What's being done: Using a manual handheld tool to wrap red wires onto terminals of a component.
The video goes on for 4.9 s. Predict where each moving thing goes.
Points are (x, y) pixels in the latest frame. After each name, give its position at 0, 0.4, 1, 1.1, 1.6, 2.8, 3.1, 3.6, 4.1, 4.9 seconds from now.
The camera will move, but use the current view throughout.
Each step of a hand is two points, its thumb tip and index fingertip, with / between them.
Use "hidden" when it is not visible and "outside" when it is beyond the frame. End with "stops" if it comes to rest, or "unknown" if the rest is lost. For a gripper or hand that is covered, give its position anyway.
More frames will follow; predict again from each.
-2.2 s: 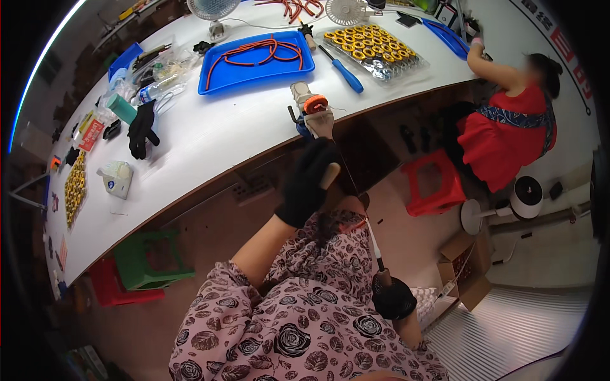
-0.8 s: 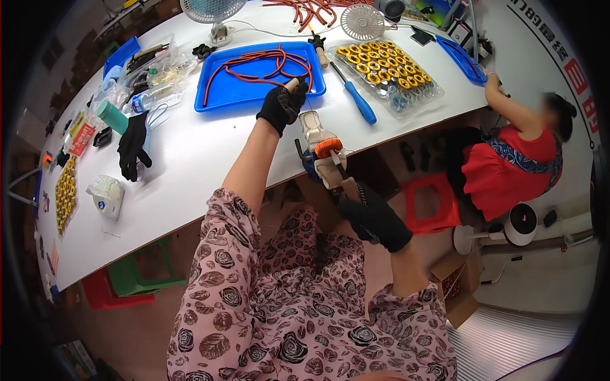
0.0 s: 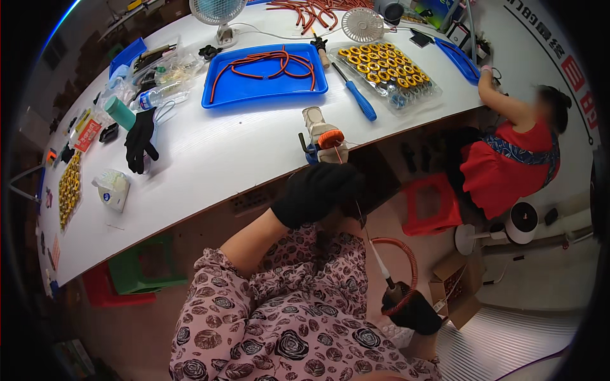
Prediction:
hook tool with wooden handle: (390, 281) (404, 200) (350, 180) (347, 174) (354, 199) (386, 224) (351, 185) (360, 238) (414, 248) (349, 205)
coiled red wire: (408, 253) (345, 143) (342, 100) (339, 88) (338, 92) (334, 167) (282, 160) (327, 147) (359, 147) (317, 88)
left hand: (339, 190)/(358, 175) (314, 109)/(323, 98) (316, 114)/(316, 105) (317, 115)/(317, 107) (310, 107)/(315, 101) (310, 108)/(318, 94) (307, 116)/(313, 107) (306, 141)/(305, 126) (316, 117)/(325, 102) (306, 123)/(311, 112)
right hand: (384, 300)/(387, 290) (383, 229)/(395, 219) (350, 213)/(350, 210) (349, 206)/(348, 204) (353, 225)/(351, 224) (372, 253)/(384, 238) (349, 215)/(345, 210) (360, 268)/(359, 268) (382, 271)/(395, 258) (348, 239)/(345, 238)

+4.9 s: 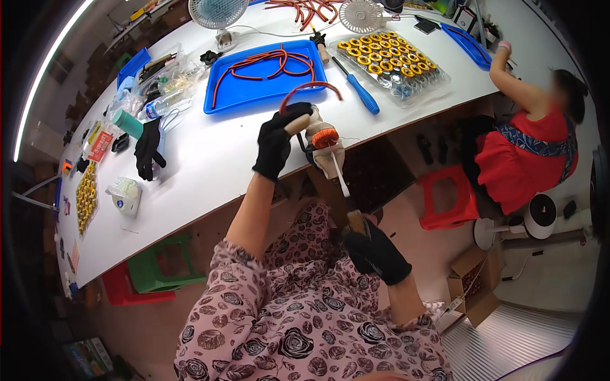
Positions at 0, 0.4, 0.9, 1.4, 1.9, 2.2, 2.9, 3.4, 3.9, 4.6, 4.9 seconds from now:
hook tool with wooden handle: (351, 205) (390, 290) (361, 209) (343, 183) (390, 283) (383, 215) (358, 225) (398, 236) (337, 172) (385, 287) (390, 225)
coiled red wire: (311, 86) (410, 266) (336, 141) (312, 91) (392, 240) (332, 129) (339, 113) (395, 167) (353, 86) (383, 255) (369, 147)
left hand: (302, 123)/(307, 111) (341, 182)/(352, 172) (310, 106)/(318, 95) (312, 118)/(312, 103) (338, 172)/(351, 161) (318, 101)/(320, 92) (299, 128)/(291, 108) (324, 117)/(333, 105) (313, 115)/(312, 107) (343, 186)/(357, 174) (325, 106)/(340, 94)
right hand: (349, 240)/(348, 238) (386, 317)/(386, 305) (359, 240)/(361, 237) (343, 217)/(344, 217) (385, 301)/(384, 293) (370, 248)/(374, 238) (358, 254)/(359, 258) (382, 265)/(393, 253) (334, 203)/(334, 201) (384, 309)/(378, 303) (372, 259)/(391, 241)

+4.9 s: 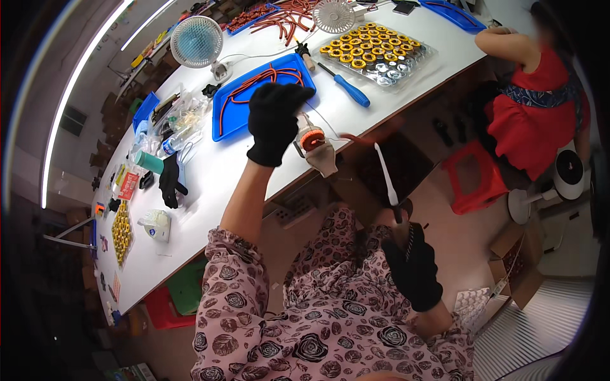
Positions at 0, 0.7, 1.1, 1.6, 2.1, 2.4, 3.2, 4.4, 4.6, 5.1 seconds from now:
hook tool with wooden handle: (397, 213) (334, 178) (404, 281) (373, 190) (329, 174) (325, 166) (407, 237) (355, 147) (346, 156) (332, 148)
coiled red wire: (357, 139) (344, 98) (398, 251) (359, 145) (336, 100) (351, 100) (413, 169) hidden hidden (343, 194)
left hand: (306, 112)/(315, 97) (300, 121)/(301, 108) (336, 179)/(347, 165) (307, 108)/(309, 101) (303, 122)/(303, 112) (302, 121)/(302, 111) (316, 149)/(315, 132) (289, 169)/(288, 158) (292, 169)/(291, 159) (295, 169)/(297, 160)
right hand: (384, 250)/(402, 229) (338, 210)/(342, 214) (405, 301)/(400, 299) (364, 224)/(367, 210) (328, 205)/(329, 210) (325, 199)/(328, 201) (404, 262)/(405, 251) (350, 170)/(352, 162) (347, 183)/(351, 172) (338, 175)/(343, 166)

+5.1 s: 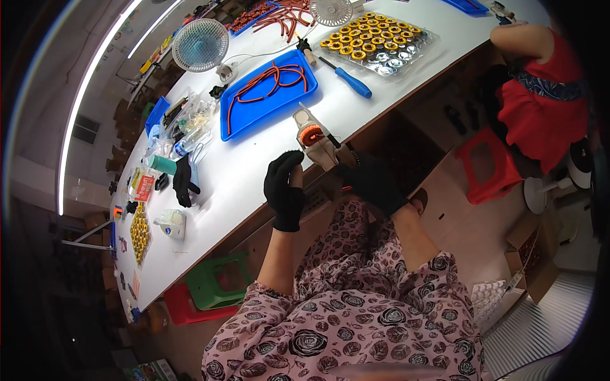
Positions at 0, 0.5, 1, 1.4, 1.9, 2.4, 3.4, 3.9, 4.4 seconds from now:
hook tool with wooden handle: (335, 142) (326, 142) (352, 91) (406, 136) (323, 168) (339, 192) (331, 182) (353, 209) (409, 229)
coiled red wire: (347, 188) (359, 184) (377, 180) (341, 58) (299, 72) (288, 39) (287, 87) (341, 117) (390, 180)
left hand: (298, 164)/(299, 156) (297, 166)/(298, 156) (321, 137)/(327, 121) (304, 65)/(303, 57) (296, 99)/(293, 100) (290, 67)/(286, 67) (286, 112)/(285, 112) (303, 145)/(300, 125) (325, 151)/(336, 134)
right hand: (340, 169)/(347, 159) (337, 170)/(345, 160) (352, 144)/(351, 133) (391, 164)/(395, 151) (322, 201)/(324, 206) (339, 221)/(342, 229) (330, 214)/(338, 223) (360, 245)/(368, 253) (396, 256)/(402, 243)

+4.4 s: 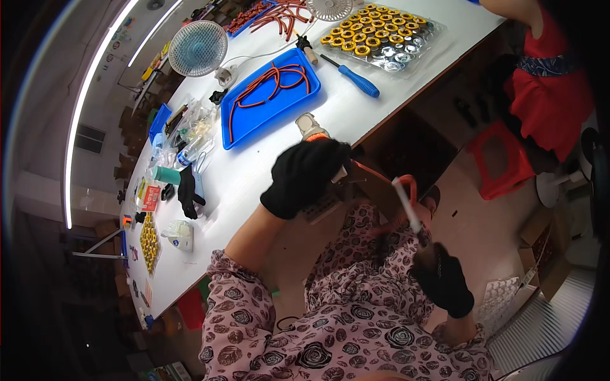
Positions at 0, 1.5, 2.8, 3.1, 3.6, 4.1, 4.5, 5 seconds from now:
hook tool with wooden handle: (422, 238) (334, 182) (403, 182) (388, 197) (354, 211) (332, 183) (335, 190) (418, 245)
coiled red wire: (402, 189) (324, 91) (385, 95) (350, 74) (313, 65) (316, 93) (320, 137) (392, 174)
left hand: (331, 161)/(341, 142) (295, 112)/(294, 106) (323, 109)/(328, 98) (308, 94)/(311, 84) (300, 95)/(300, 91) (294, 111)/(294, 106) (306, 126)/(314, 124) (314, 137)/(313, 122)
right hand: (409, 268)/(415, 253) (337, 216)/(345, 224) (399, 230)/(413, 205) (384, 233)/(390, 209) (356, 242)/(352, 239) (331, 218)/(337, 225) (334, 227)/(341, 233) (418, 287)/(411, 279)

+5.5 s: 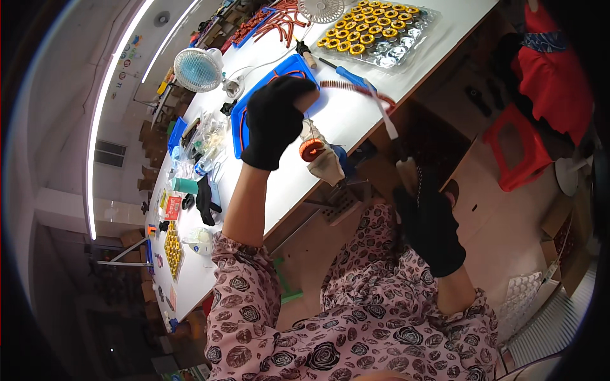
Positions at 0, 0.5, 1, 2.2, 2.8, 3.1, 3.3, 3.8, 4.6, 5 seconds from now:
hook tool with wooden handle: (400, 150) (329, 188) (329, 187) (367, 149) (327, 203) (324, 186) (328, 198) (325, 180) (340, 225) (399, 198)
coiled red wire: (357, 90) (330, 95) (330, 110) (334, 76) (315, 109) (307, 117) (308, 118) (310, 116) (315, 161) (383, 119)
left hand: (309, 97)/(311, 91) (300, 109)/(299, 105) (295, 118)/(292, 105) (317, 120)/(316, 111) (301, 125)/(301, 123) (287, 128)/(296, 125) (287, 133)/(297, 128) (289, 132)/(298, 127) (304, 129)/(310, 128) (304, 130)/(308, 129)
right hand: (390, 214)/(403, 184) (327, 221)/(332, 230) (331, 217)/(345, 233) (374, 189)/(376, 172) (322, 239)/(326, 240) (320, 218)/(324, 222) (321, 232)/(329, 238) (326, 209)/(334, 216) (350, 260)/(357, 268) (408, 244)/(408, 254)

